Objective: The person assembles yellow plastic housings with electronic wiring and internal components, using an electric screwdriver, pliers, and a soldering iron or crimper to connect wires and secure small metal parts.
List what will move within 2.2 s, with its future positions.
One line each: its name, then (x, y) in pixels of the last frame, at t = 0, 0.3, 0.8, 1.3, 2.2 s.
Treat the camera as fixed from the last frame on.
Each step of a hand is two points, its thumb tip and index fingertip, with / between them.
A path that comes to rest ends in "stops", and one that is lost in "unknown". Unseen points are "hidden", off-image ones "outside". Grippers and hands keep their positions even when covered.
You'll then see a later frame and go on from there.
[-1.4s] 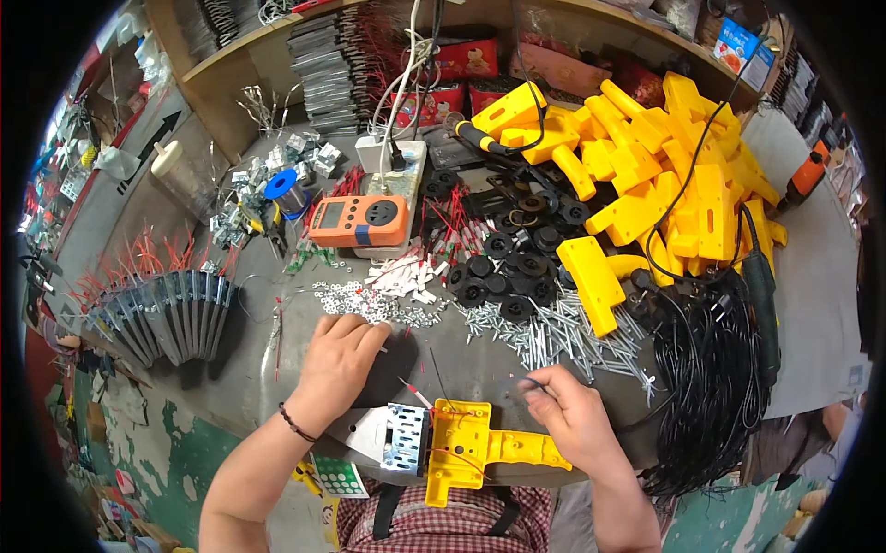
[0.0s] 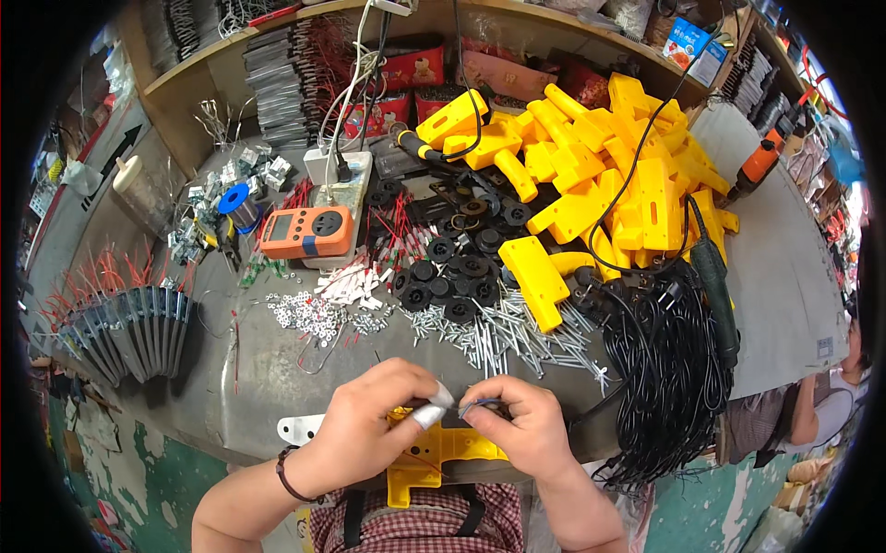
black power cord: (485, 404) (477, 407) (476, 407) (473, 400) (469, 416)
left hand: (426, 419)/(438, 396) (424, 409)/(423, 357) (430, 414)/(424, 355) (434, 411)/(420, 345) (431, 421)/(439, 373)

